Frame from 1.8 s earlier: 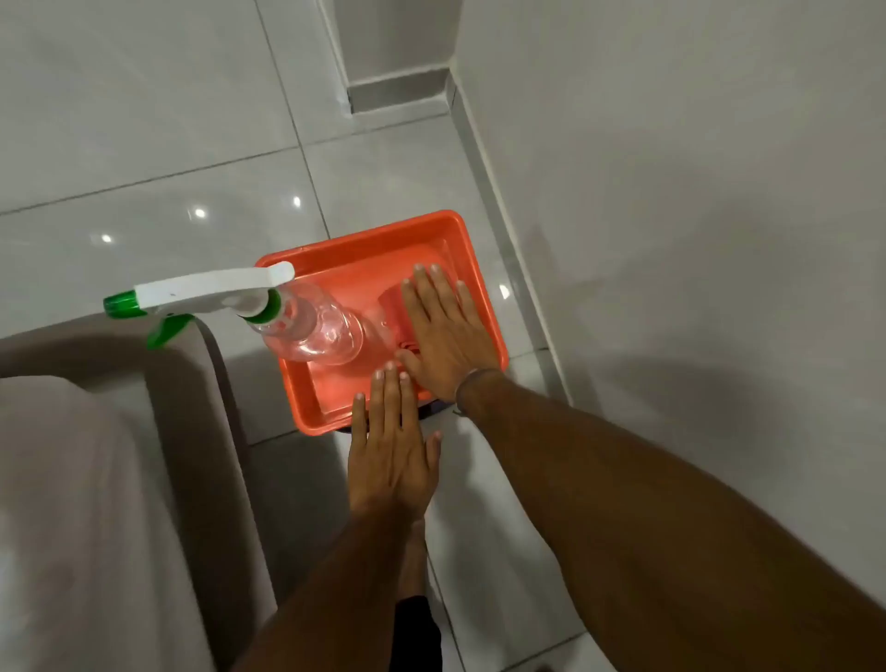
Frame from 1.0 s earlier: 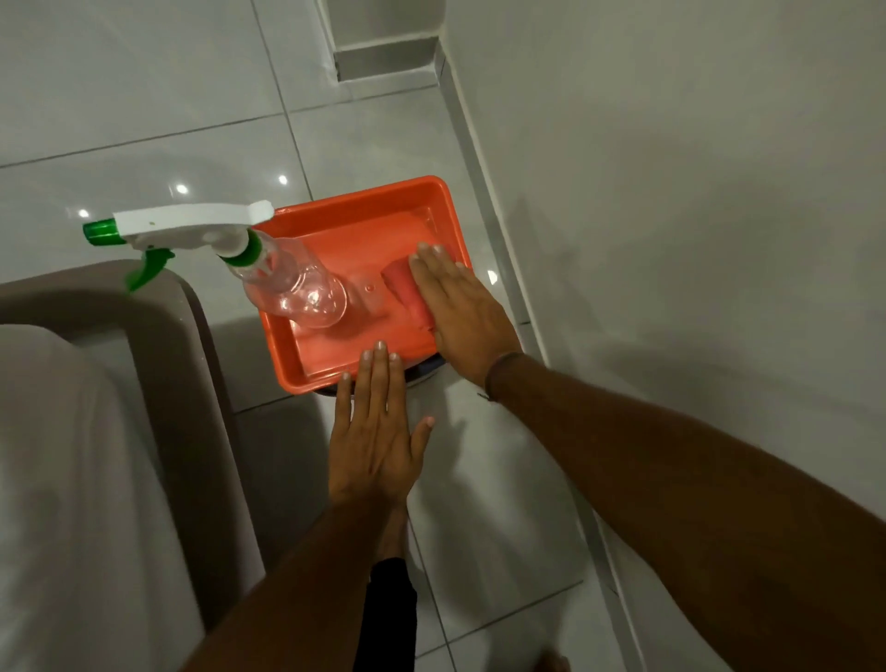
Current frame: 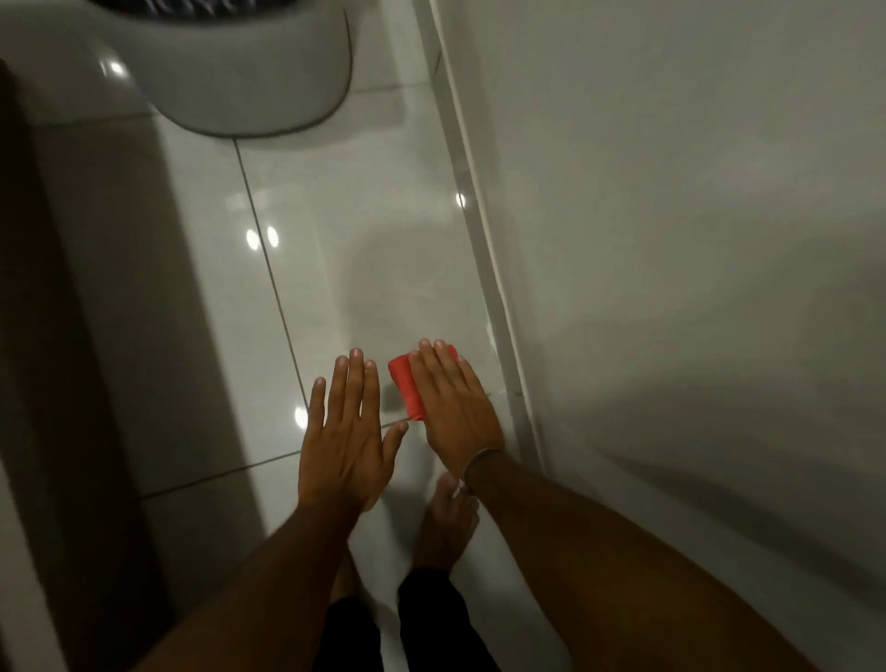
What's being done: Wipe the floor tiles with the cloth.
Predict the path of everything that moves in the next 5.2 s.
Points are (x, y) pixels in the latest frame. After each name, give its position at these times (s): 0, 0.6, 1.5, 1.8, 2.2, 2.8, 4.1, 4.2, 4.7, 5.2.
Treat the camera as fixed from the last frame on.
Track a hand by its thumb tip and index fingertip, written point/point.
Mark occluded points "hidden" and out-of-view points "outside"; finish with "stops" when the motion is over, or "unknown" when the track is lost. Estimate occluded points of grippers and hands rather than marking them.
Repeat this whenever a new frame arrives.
folded red cloth: (422, 380) (426, 302) (455, 291) (458, 306) (464, 328) (484, 401) (464, 329) (478, 382) (474, 363) (477, 373)
left hand: (405, 419)/(367, 365) (408, 363)/(382, 322) (403, 361)/(380, 323) stops
right hand: (423, 408)/(419, 347) (410, 325)/(419, 285) (438, 306)/(455, 275) (443, 320)/(460, 289) (450, 343)/(466, 311) (468, 414)/(484, 383) (453, 354)/(467, 320) (466, 395)/(478, 364) (454, 366)/(467, 333) (463, 387)/(476, 354)

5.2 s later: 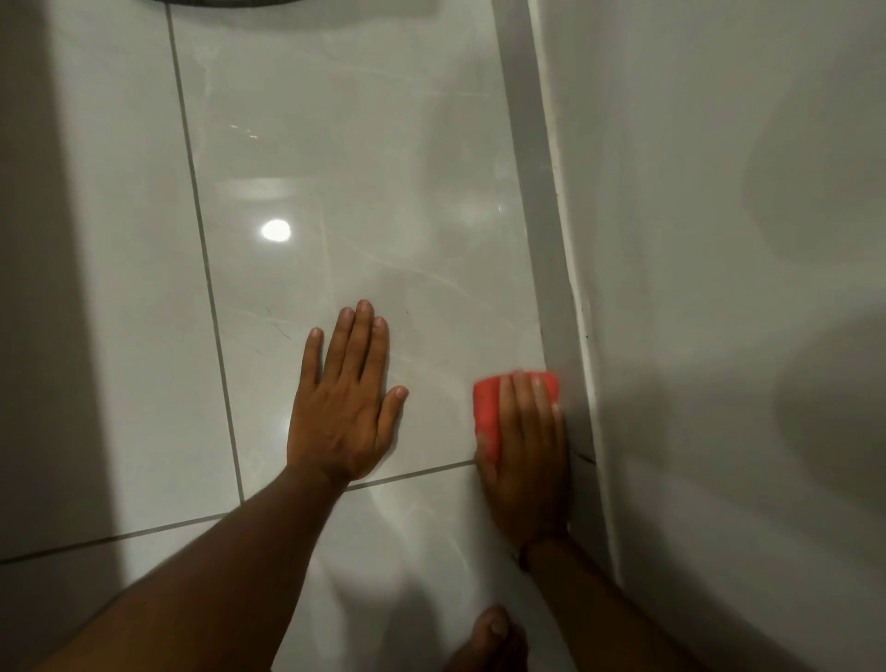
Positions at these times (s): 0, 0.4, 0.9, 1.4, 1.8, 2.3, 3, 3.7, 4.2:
folded red cloth: (515, 413) (494, 284) (520, 451) (496, 288) (521, 453) (506, 353) (533, 535) (502, 333) (499, 301)
left hand: (394, 382)/(370, 317) (394, 382)/(369, 317) (394, 381)/(370, 317) (395, 382)/(369, 317) (394, 381)/(368, 317) (397, 381)/(371, 317) (394, 382)/(368, 318) (395, 381)/(370, 318) (383, 364)/(349, 289)
right hand: (490, 433)/(516, 382) (461, 307)/(491, 254) (492, 473)/(517, 419) (458, 307)/(495, 259) (488, 468)/(516, 420) (480, 379)/(508, 332) (499, 547)/(530, 498) (474, 361)/(502, 309) (481, 322)/(494, 268)

